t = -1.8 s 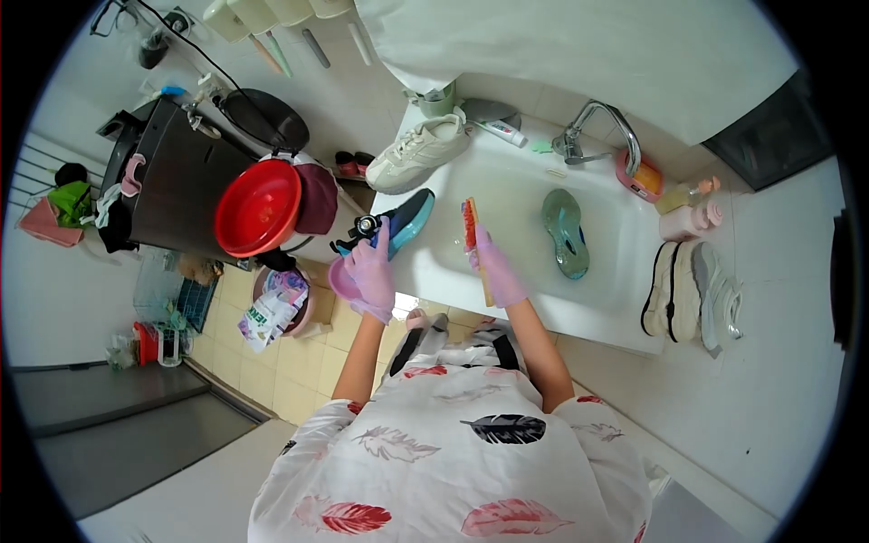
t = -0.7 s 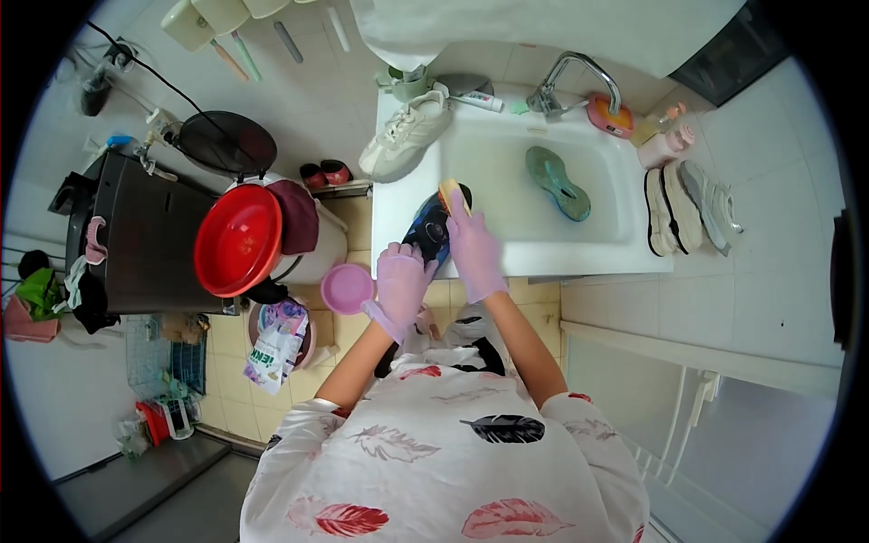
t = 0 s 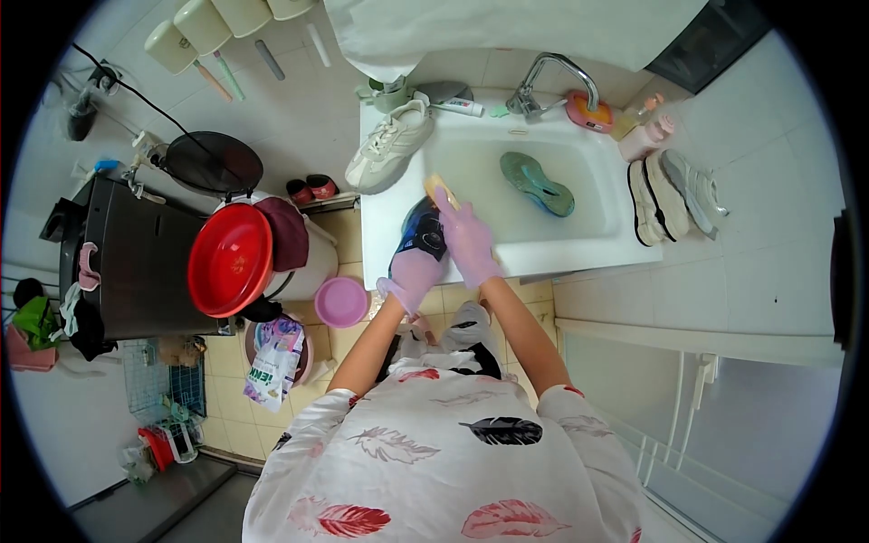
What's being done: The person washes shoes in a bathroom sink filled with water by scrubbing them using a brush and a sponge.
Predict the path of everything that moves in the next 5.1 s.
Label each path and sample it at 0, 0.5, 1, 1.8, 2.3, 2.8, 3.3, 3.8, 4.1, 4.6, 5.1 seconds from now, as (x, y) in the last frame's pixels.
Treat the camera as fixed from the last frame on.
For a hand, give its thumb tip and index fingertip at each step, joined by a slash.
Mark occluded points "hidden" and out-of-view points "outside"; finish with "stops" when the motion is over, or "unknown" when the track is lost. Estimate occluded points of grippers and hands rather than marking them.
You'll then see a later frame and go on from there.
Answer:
scrub brush with red bristles: (447, 204) (437, 213) (437, 224) (436, 216) (444, 202) (424, 210) (427, 210) (414, 213) (424, 205) (394, 139) (485, 133)
white lace-up sneaker: (388, 147) (388, 147) (388, 147) (388, 147) (388, 147) (388, 147) (388, 147) (388, 147) (388, 147) (380, 154) (459, 142)
left hand: (444, 255)/(439, 232) (443, 242)/(446, 216) (440, 258)/(440, 247) (445, 249)/(446, 224) (444, 242)/(444, 217) (434, 261)/(432, 263) (437, 257)/(432, 259) (440, 250)/(443, 225) (443, 242)/(440, 217) (439, 255)/(430, 258) (442, 259)/(430, 267)
right hand: (446, 218)/(441, 192) (442, 228)/(427, 206) (445, 236)/(426, 217) (443, 226)/(429, 213) (446, 212)/(436, 191) (420, 214)/(408, 208) (419, 217)/(418, 217) (420, 220)/(405, 199) (428, 214)/(417, 191) (397, 150)/(399, 126) (475, 142)/(486, 133)

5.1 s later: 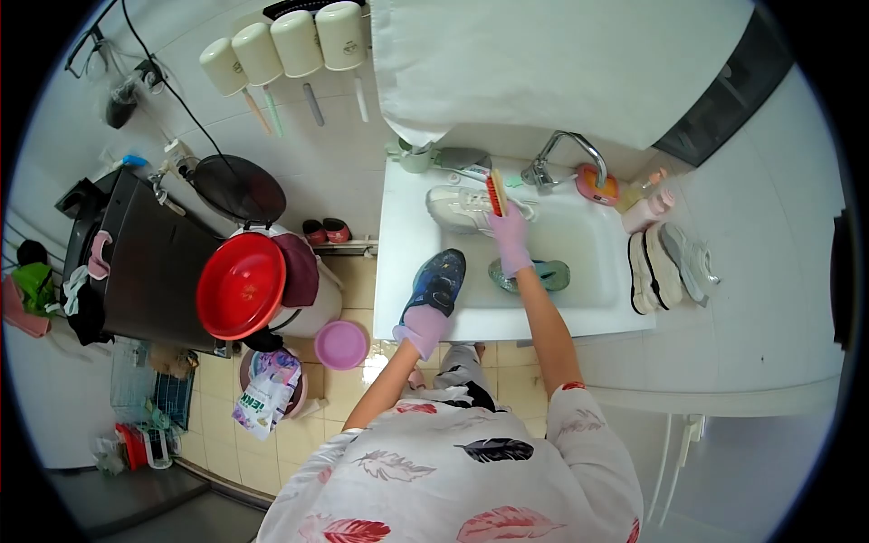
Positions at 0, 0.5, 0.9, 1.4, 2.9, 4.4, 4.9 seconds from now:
dark blue sneaker: (436, 285) (436, 285) (417, 284) (416, 288) (419, 290) (417, 284) (465, 275)
scrub brush with red bristles: (500, 204) (507, 225) (436, 258) (417, 267) (422, 279) (426, 259) (545, 259)
white lace-up sneaker: (475, 209) (491, 235) (499, 238) stops
left hand: (448, 317)/(436, 324) (442, 317)/(433, 323) (430, 313)/(423, 321) (430, 310)/(427, 315) (436, 306)/(433, 307) (435, 307)/(431, 313) (466, 310)/(454, 315)
right hand: (490, 211)/(501, 203) (507, 232)/(513, 229) (437, 275)/(435, 251) (418, 274)/(410, 262) (423, 284)/(412, 278) (425, 270)/(418, 246) (537, 266)/(551, 262)

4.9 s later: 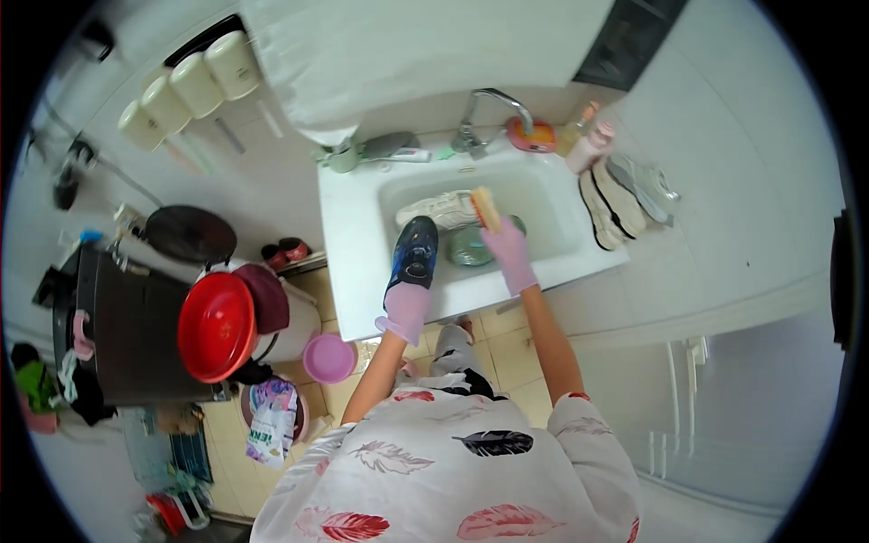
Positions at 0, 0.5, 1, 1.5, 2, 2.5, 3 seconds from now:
dark blue sneaker: (414, 257) (484, 250) (465, 246) (435, 269) (374, 285) stops
scrub brush with red bristles: (490, 220) (651, 182) (604, 162) (535, 202) (392, 253) (374, 260) (374, 254)
white sneaker with gray sole: (642, 187) (640, 179) (583, 168) (517, 202) stops
left hand: (424, 291)/(415, 298) (492, 272)/(483, 274) (481, 267)/(460, 278) (451, 287)/(430, 299) (397, 298)/(384, 306) (393, 300)/(391, 306) (393, 310)/(391, 311)
right hand: (483, 229)/(497, 222) (653, 188)/(656, 185) (608, 175)/(613, 168) (531, 207)/(539, 204) (391, 268)/(388, 233) (370, 269)/(356, 255) (370, 261)/(354, 255)

